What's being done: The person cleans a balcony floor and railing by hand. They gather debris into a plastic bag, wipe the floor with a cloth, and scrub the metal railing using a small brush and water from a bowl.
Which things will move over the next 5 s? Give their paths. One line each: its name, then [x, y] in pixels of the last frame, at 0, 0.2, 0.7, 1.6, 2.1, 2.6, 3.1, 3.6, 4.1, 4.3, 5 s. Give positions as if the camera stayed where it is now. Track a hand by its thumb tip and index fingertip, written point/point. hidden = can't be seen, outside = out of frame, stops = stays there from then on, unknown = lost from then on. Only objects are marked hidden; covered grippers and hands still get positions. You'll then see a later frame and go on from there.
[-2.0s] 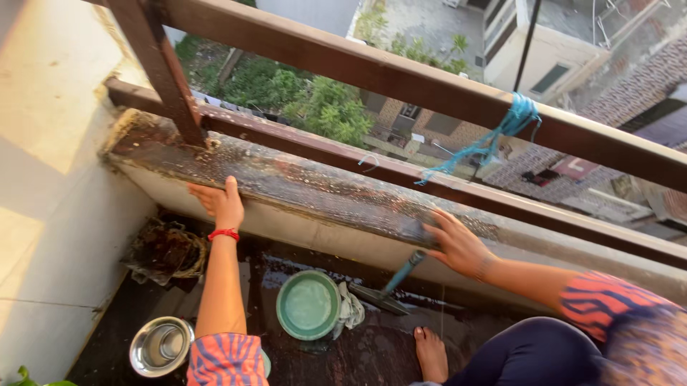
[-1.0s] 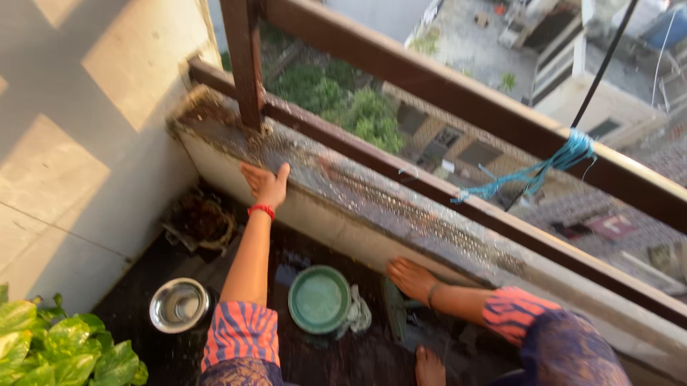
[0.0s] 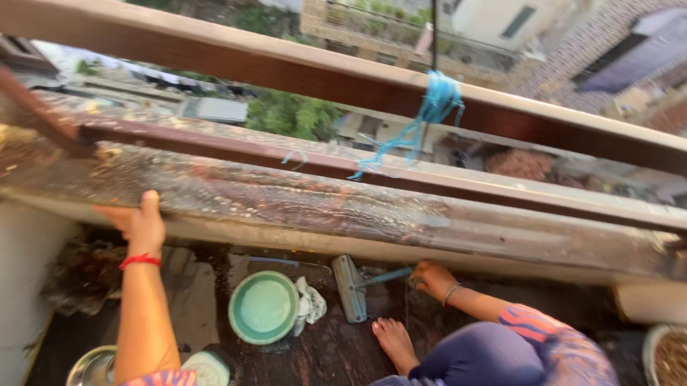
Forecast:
steel wool scrubber: [415, 281] [368, 274] [326, 220] [332, 208] [184, 197] [409, 207] [202, 181] [317, 149] [343, 148] [351, 148] [378, 147]
left hand: [152, 191]/[96, 205] [160, 194]/[107, 208] [163, 197]/[110, 213] [165, 196]/[115, 213] [170, 192]/[120, 208] [169, 193]/[111, 214] [170, 191]/[113, 212] [155, 194]/[115, 222] [150, 188]/[109, 217] [147, 192]/[107, 221] [150, 190]/[112, 216]
right hand: [415, 289]/[410, 277] [372, 275]/[364, 261] [325, 212]/[323, 191] [334, 222]/[324, 198] [184, 224]/[177, 196] [391, 216]/[396, 191] [196, 201]/[195, 174] [326, 158]/[308, 145] [342, 157]/[338, 156] [274, 152]/[262, 148] [374, 155]/[362, 152]

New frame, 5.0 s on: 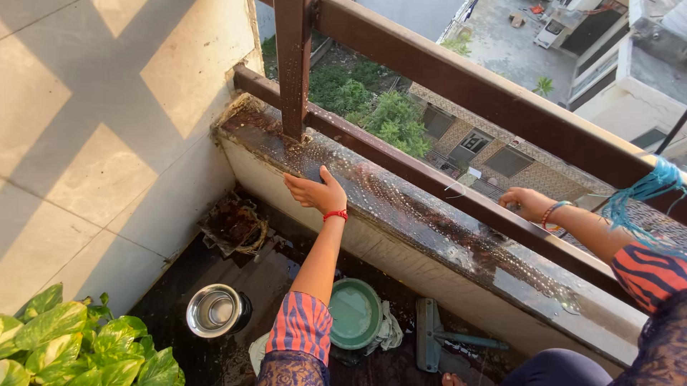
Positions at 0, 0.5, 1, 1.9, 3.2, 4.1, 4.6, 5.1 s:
steel wool scrubber: [511, 206] hidden hidden hidden [349, 97] outside outside outside
right hand: [504, 211]/[492, 205] [326, 107]/[319, 103] [358, 119]/[346, 111] [282, 78]/[274, 80] [347, 92]/[344, 85] outside outside outside

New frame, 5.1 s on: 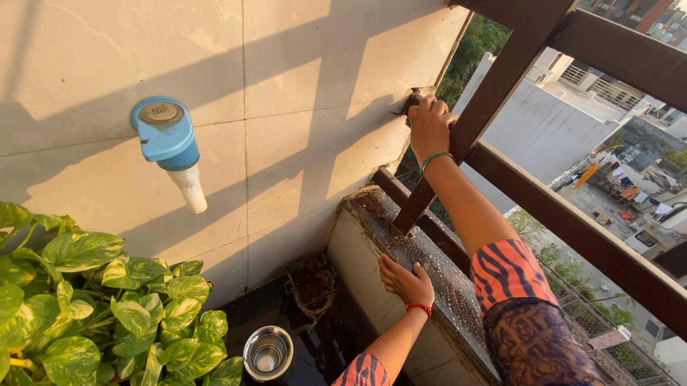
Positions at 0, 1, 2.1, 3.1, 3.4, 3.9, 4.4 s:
steel wool scrubber: [412, 105] [442, 154] [417, 101] [381, 179] [391, 250] outside outside
left hand: [416, 262]/[383, 255] [414, 262]/[384, 254] [415, 264]/[385, 252] [415, 264]/[383, 253] [421, 268]/[382, 253] [386, 273]/[373, 261] [386, 263]/[367, 251]
right hand: [420, 128]/[423, 112] [436, 165]/[447, 142] [425, 111]/[431, 94] [390, 182]/[397, 173] [379, 208]/[380, 196] outside outside

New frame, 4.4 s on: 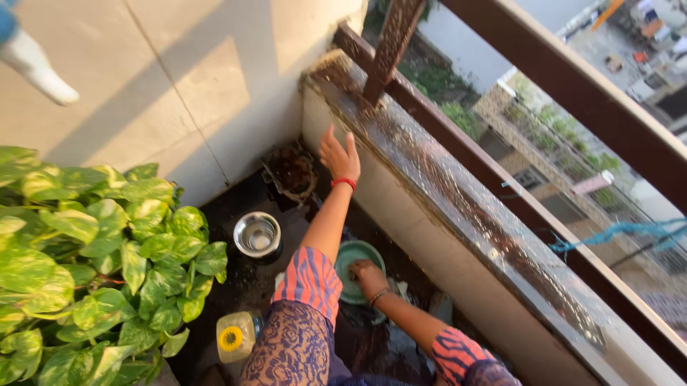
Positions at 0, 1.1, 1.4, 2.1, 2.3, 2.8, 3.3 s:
left hand: [351, 133]/[330, 123] [389, 132]/[345, 125] stops
right hand: [357, 277]/[350, 267] [348, 30]/[360, 15] [361, 45]/[369, 36] [360, 59]/[356, 18] [369, 60]/[372, 29] [360, 63]/[354, 23] [345, 45]/[347, 32]

